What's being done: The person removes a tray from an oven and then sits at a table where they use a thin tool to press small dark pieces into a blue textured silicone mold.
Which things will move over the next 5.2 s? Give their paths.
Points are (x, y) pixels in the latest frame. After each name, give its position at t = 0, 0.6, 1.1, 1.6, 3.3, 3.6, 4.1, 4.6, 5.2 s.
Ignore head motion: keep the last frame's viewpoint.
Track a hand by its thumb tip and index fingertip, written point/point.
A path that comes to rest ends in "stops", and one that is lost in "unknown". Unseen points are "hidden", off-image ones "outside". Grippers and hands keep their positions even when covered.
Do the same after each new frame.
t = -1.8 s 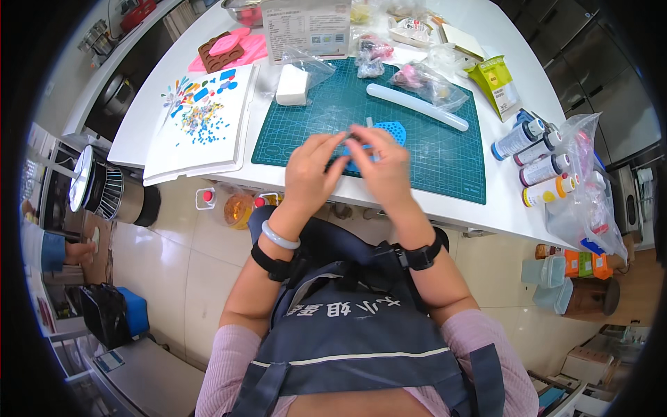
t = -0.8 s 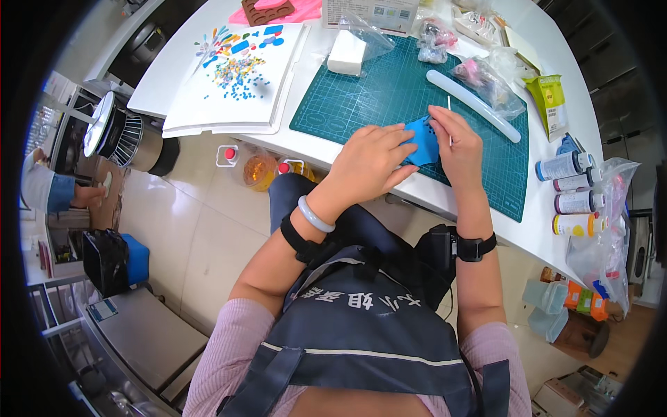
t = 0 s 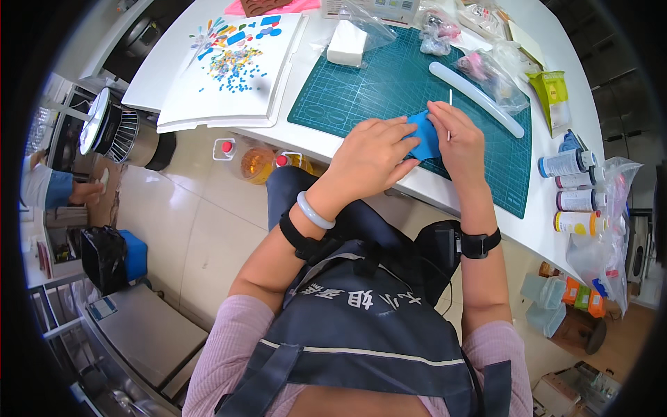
metal piping tip: hidden hidden (401, 102) (436, 111) (454, 107) (376, 97) (302, 76) (245, 67) (278, 66)
thin white stick: (450, 111) (453, 108) (429, 109) (457, 116) (474, 118) (409, 100) (324, 75) (250, 66) (302, 75)
right hand: (433, 116)/(431, 103) (432, 107)/(437, 98) (397, 106)/(408, 92) (439, 114)/(439, 103) (449, 109)/(456, 102) (374, 103)/(382, 93) (246, 69)/(250, 64) (260, 18)/(254, 64) (275, 79)/(278, 59)

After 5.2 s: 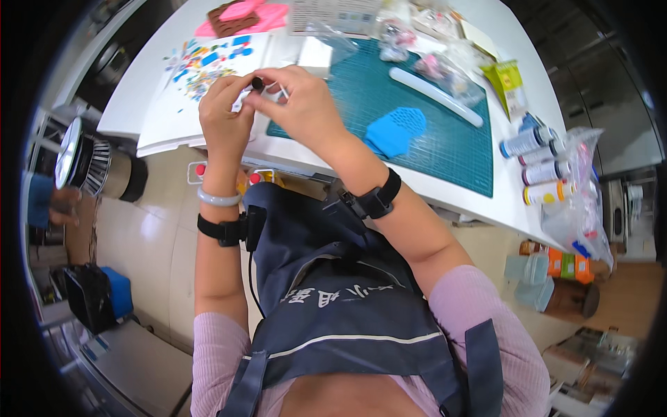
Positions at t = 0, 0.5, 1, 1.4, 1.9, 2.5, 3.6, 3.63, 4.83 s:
metal piping tip: (256, 83) (428, 118) (431, 123) (429, 119) (425, 107) stops
thin white stick: (279, 91) (449, 131) (453, 140) (457, 129) (421, 109) (430, 105) hidden hidden hidden
left hand: (253, 89)/(256, 70) (382, 121)/(378, 98) (374, 123)/(363, 113) (375, 122)/(365, 113) (377, 116)/(375, 114) (388, 115)/(386, 116) (390, 121)/(386, 121) (394, 120)/(388, 120) (393, 118)/(386, 113)
right hand: (255, 96)/(256, 77) (429, 118)/(434, 107) (431, 125)/(436, 114) (430, 126)/(432, 112) (388, 121)/(391, 112) (410, 113)/(413, 111) (346, 64)/(347, 57) (328, 64)/(329, 57) (428, 100)/(428, 94)

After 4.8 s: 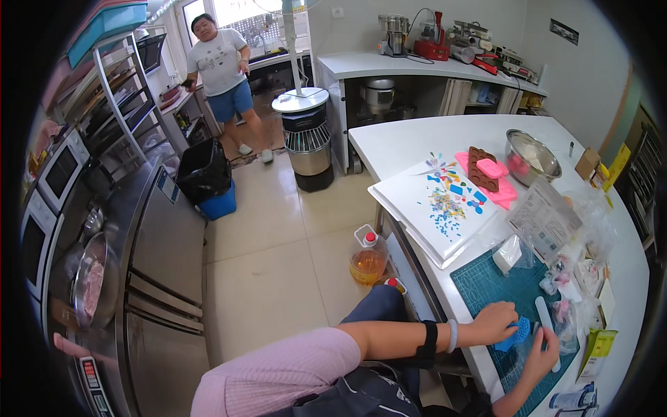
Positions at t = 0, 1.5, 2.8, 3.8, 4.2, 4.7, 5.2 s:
metal piping tip: (536, 327) (536, 327) (536, 327) (516, 311) stops
left hand: (513, 326)/(512, 320) (526, 327)/(532, 320) (489, 342)/(502, 335) (492, 335)/(497, 329) stops
right hand: (541, 329)/(545, 325) (524, 354)/(529, 351) (528, 354)/(535, 346) (514, 313)/(519, 303) (510, 317)/(515, 306) stops

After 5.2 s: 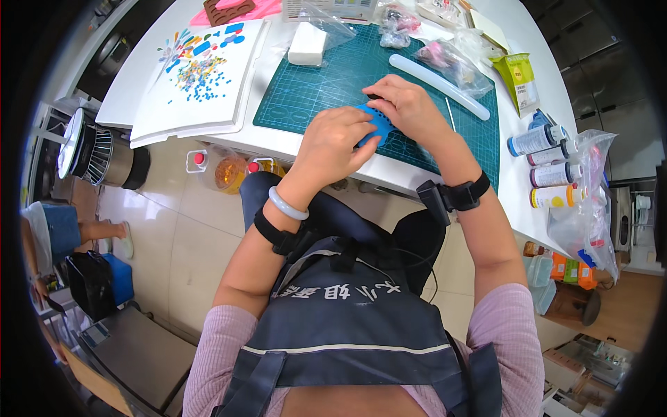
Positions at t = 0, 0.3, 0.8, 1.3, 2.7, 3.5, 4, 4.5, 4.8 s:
metal piping tip: (373, 97) (374, 97) (385, 80) hidden (370, 100) (350, 105) (353, 119) (318, 96) (231, 79)
thin white stick: (451, 117) (451, 117) (451, 117) (451, 117) (451, 117) (451, 117) (451, 117) (454, 112) (297, 76)
left hand: (374, 135)/(372, 126) (375, 137)/(371, 129) (373, 131)/(371, 123) (373, 131)/(369, 113) (367, 129)/(363, 123) (359, 117)/(356, 99) (355, 124)/(359, 108) (324, 103)/(317, 89) (237, 81)/(227, 69)
right hand: (372, 100)/(368, 90) (372, 102)/(369, 88) (373, 93)/(385, 83) (379, 115)/(386, 105) (369, 105)/(368, 95) (367, 107)/(381, 105) (387, 111)/(398, 100) (457, 115)/(459, 114) (316, 64)/(315, 54)

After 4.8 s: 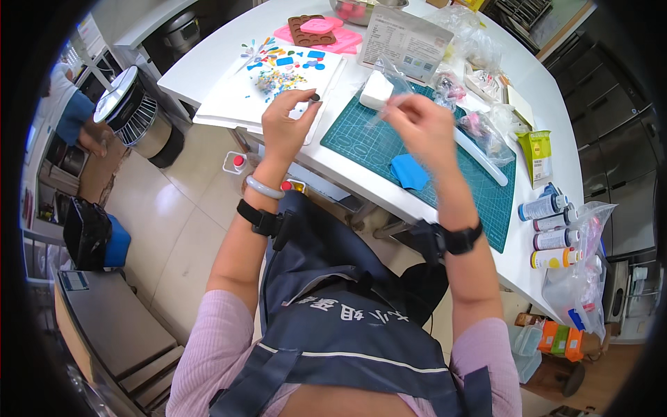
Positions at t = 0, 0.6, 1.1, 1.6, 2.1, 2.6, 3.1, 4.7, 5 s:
metal piping tip: (314, 98) (297, 93) (326, 97) (440, 149) (424, 153) stops
thin white stick: (378, 116) (305, 82) (364, 96) (460, 155) (435, 160) (427, 157) (431, 152) (430, 156) (423, 156)
left hand: (318, 102)/(314, 88) (302, 96)/(300, 80) (326, 102)/(326, 78) (407, 168)/(408, 152) (406, 171)/(403, 161) (407, 171)/(404, 162) (401, 163)/(405, 158) unknown
right hand: (391, 110)/(390, 102) (306, 84)/(306, 81) (345, 88)/(344, 80) (434, 146)/(436, 139) (422, 154)/(423, 143) (417, 154)/(418, 145) (415, 155)/(424, 146) (423, 159)/(423, 150) (421, 158)/(423, 151)

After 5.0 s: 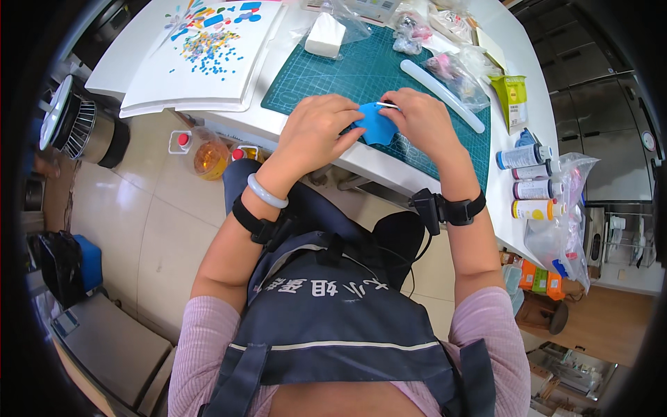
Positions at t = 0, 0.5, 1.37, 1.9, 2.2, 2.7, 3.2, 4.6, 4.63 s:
metal piping tip: (387, 102) (394, 102) (407, 102) (430, 118) (430, 118) (430, 118) (430, 118) hidden hidden
thin white stick: (387, 105) (386, 105) (405, 100) (390, 111) (383, 113) (387, 119) (390, 122) (233, 21) (233, 21)
left hand: (359, 127)/(359, 114) (356, 132)/(357, 119) (344, 115)/(344, 89) (360, 118)/(352, 100) (359, 111)/(355, 101) (370, 103)/(367, 101) (376, 106)/(374, 105) (391, 113)/(397, 96) (391, 113)/(397, 96)
right hand: (384, 107)/(386, 99) (380, 112)/(389, 106) (399, 106)/(405, 105) (385, 111)/(387, 103) (382, 110)/(381, 104) (387, 112)/(388, 105) (386, 114)/(389, 109) (233, 43)/(235, 39) (233, 42)/(235, 38)

